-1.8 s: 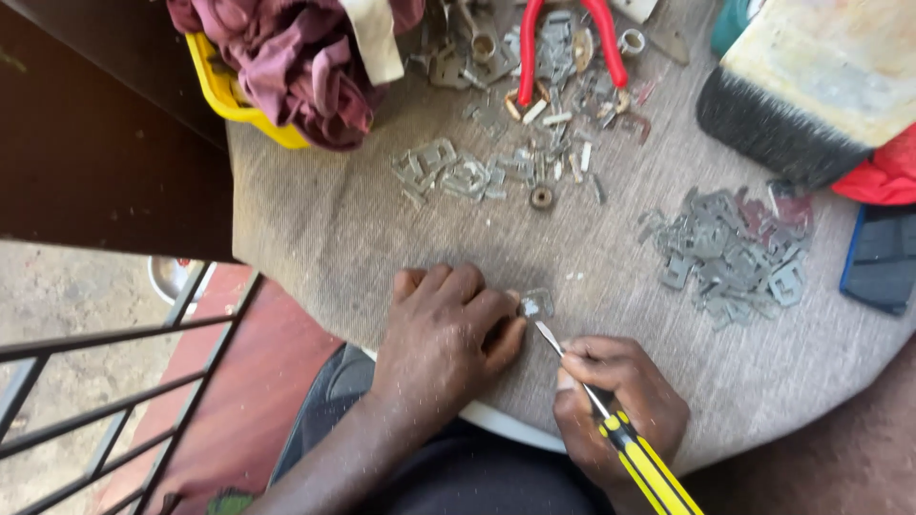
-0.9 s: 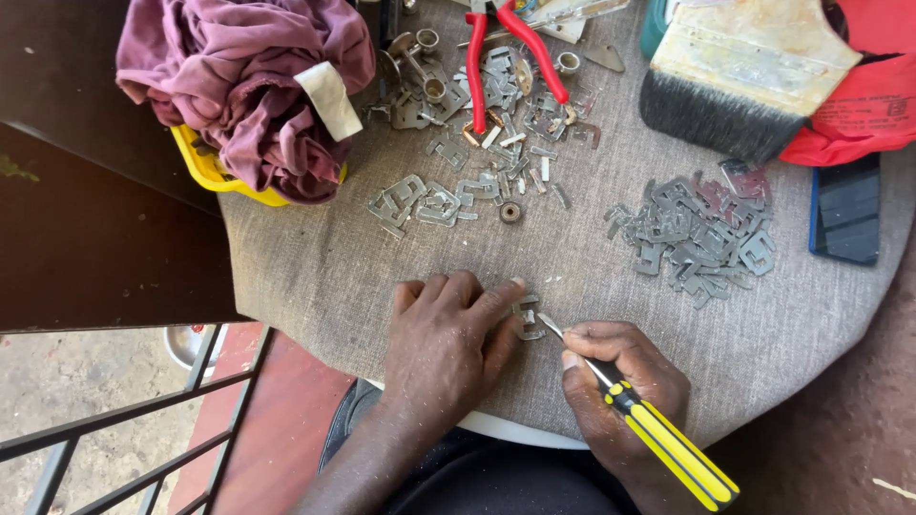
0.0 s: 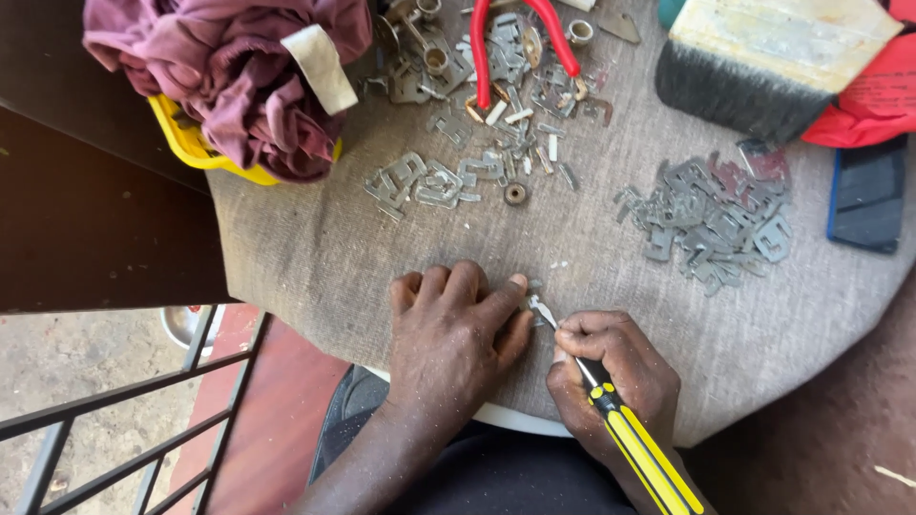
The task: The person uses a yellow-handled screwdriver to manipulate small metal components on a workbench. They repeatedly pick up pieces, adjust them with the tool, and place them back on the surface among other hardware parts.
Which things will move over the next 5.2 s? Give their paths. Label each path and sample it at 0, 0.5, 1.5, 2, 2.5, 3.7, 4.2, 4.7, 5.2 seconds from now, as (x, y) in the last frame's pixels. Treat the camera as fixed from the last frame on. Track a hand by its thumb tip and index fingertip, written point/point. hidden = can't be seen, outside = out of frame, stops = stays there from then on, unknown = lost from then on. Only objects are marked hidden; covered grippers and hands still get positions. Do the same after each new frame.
left hand: (532, 309)/(519, 293) (532, 317)/(523, 294) (529, 316)/(518, 297) (526, 317)/(520, 293) (531, 328)/(522, 293) stops
right hand: (567, 352)/(563, 346) (563, 355)/(561, 350) (559, 359)/(556, 352) (560, 360)/(555, 352) (558, 357)/(555, 354) (552, 356)/(548, 346) (554, 348)/(552, 341) (553, 353)/(550, 350) (553, 360)/(547, 358)

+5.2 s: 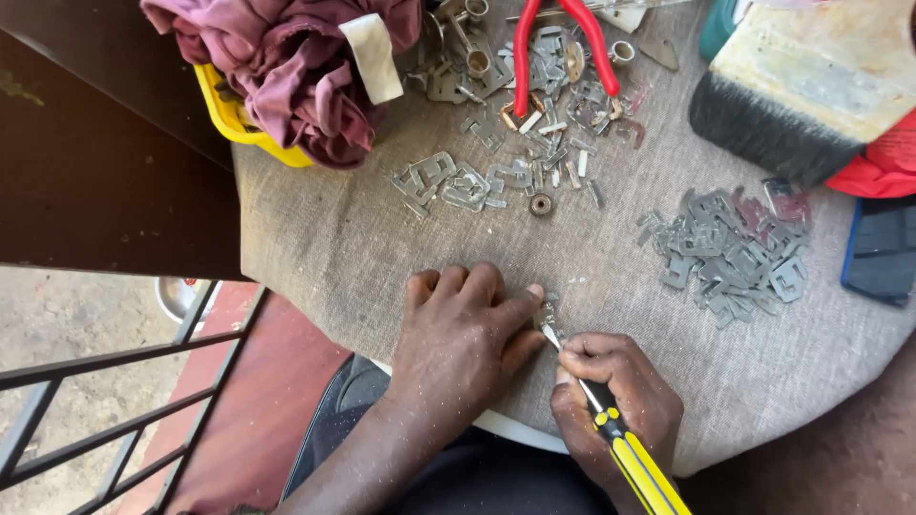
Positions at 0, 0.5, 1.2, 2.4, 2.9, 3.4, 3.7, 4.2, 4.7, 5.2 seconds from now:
yellow and black screwdriver: (611, 426) (614, 422) (656, 440) (619, 435) (617, 422) (638, 442) (634, 434) (635, 426) (634, 419) (629, 431)
left hand: (543, 335)/(536, 297) (542, 334)/(534, 296) (555, 338)/(519, 314) (542, 324)/(522, 329) (541, 328)/(523, 329) (536, 322)/(524, 324) (548, 334)/(531, 338) (539, 334)/(528, 346) stops
right hand: (567, 368)/(562, 365) (572, 360)/(568, 358) (603, 365)/(605, 357) (575, 371)/(575, 368) (572, 364)/(574, 362) (592, 378)/(591, 372) (587, 371)/(586, 371) (582, 367)/(585, 364) (584, 366)/(583, 356) (581, 365)/(579, 359)

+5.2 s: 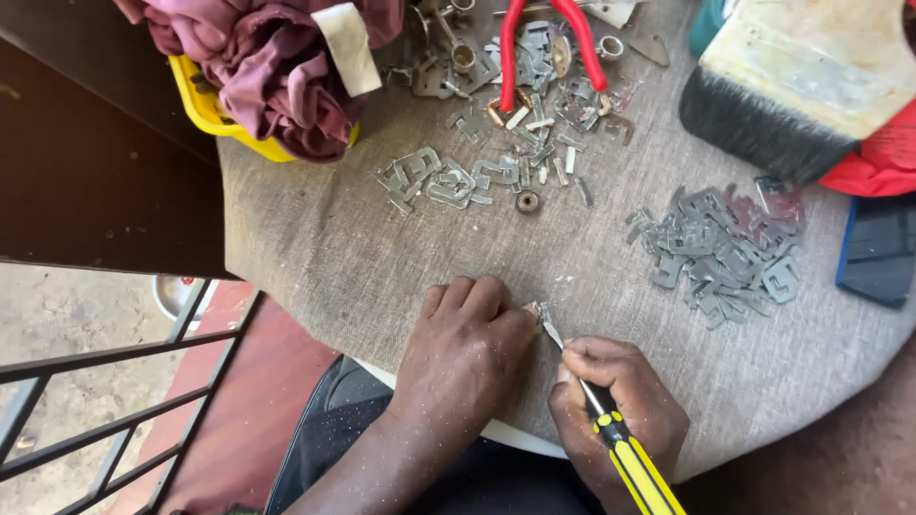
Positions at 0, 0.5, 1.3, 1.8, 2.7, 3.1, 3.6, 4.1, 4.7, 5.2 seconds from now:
yellow and black screwdriver: (613, 429) (596, 429) (606, 418) (598, 405) (605, 411) (613, 432) (604, 423) (614, 425) (610, 415) (628, 424)
left hand: (522, 331)/(511, 340) (521, 332)/(511, 336) (528, 333)/(511, 343) (522, 327)/(510, 337) (528, 339)/(518, 344) (526, 331)/(511, 337) (523, 324)/(512, 332) (525, 331)/(516, 338) (524, 330)/(514, 339) (511, 336)/(520, 310)

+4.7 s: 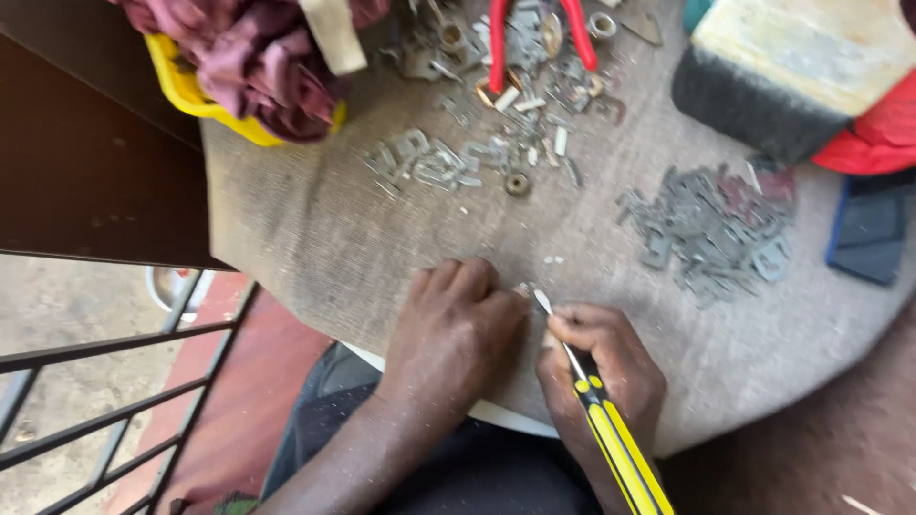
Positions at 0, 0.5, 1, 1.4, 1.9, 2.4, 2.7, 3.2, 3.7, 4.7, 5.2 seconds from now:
yellow and black screwdriver: (593, 395) (611, 403) (582, 419) (571, 414) (588, 414) (676, 421) (583, 401) (564, 411) (562, 401) (579, 396) (642, 386)
small notched metal plate: (525, 296) (506, 293) (514, 299) (506, 291) (517, 301) (509, 303) (511, 299) (514, 307) (503, 288) (519, 301) (515, 304)
left hand: (509, 313)/(499, 321) (496, 319)/(504, 293) (498, 321)/(507, 308) (498, 318)/(491, 321) (501, 314)/(502, 310) (477, 299)/(486, 289) (479, 292)/(480, 288) (488, 294)/(473, 312) (487, 295)/(468, 313) (489, 292)/(477, 306) (492, 300)/(489, 298)
right hand: (550, 335)/(551, 332) (562, 350)/(560, 343) (537, 351)/(534, 348) (537, 348)/(532, 350) (542, 349)/(538, 348) (581, 356)/(579, 355) (533, 346)/(528, 340) (528, 339)/(520, 339) (528, 344)/(524, 345) (527, 338)/(526, 334) (564, 360)/(561, 352)

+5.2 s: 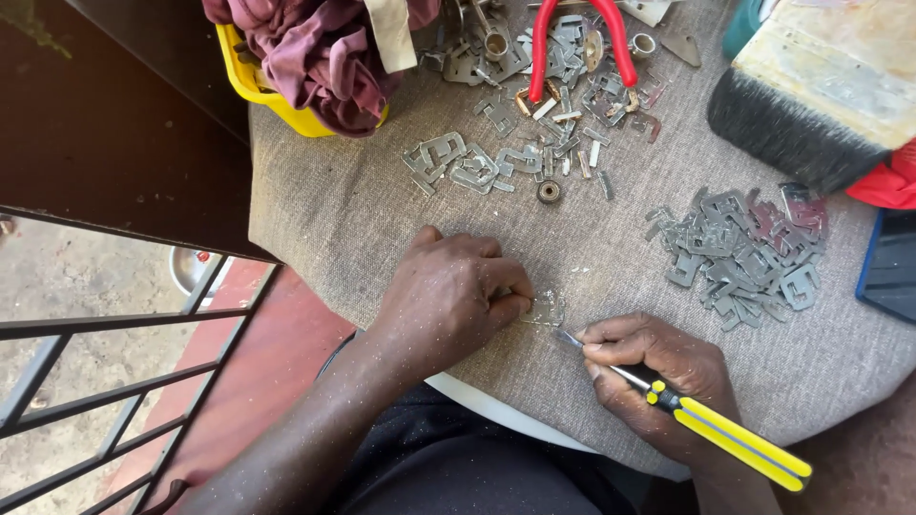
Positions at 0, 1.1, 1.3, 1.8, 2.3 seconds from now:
yellow and black screwdriver: (667, 399) (658, 364) (648, 362) (639, 366) (680, 368)
right hand: (588, 368)/(586, 359) (583, 352)/(576, 344) (575, 353)/(570, 343) (564, 353)/(558, 344) (601, 355)/(597, 347)

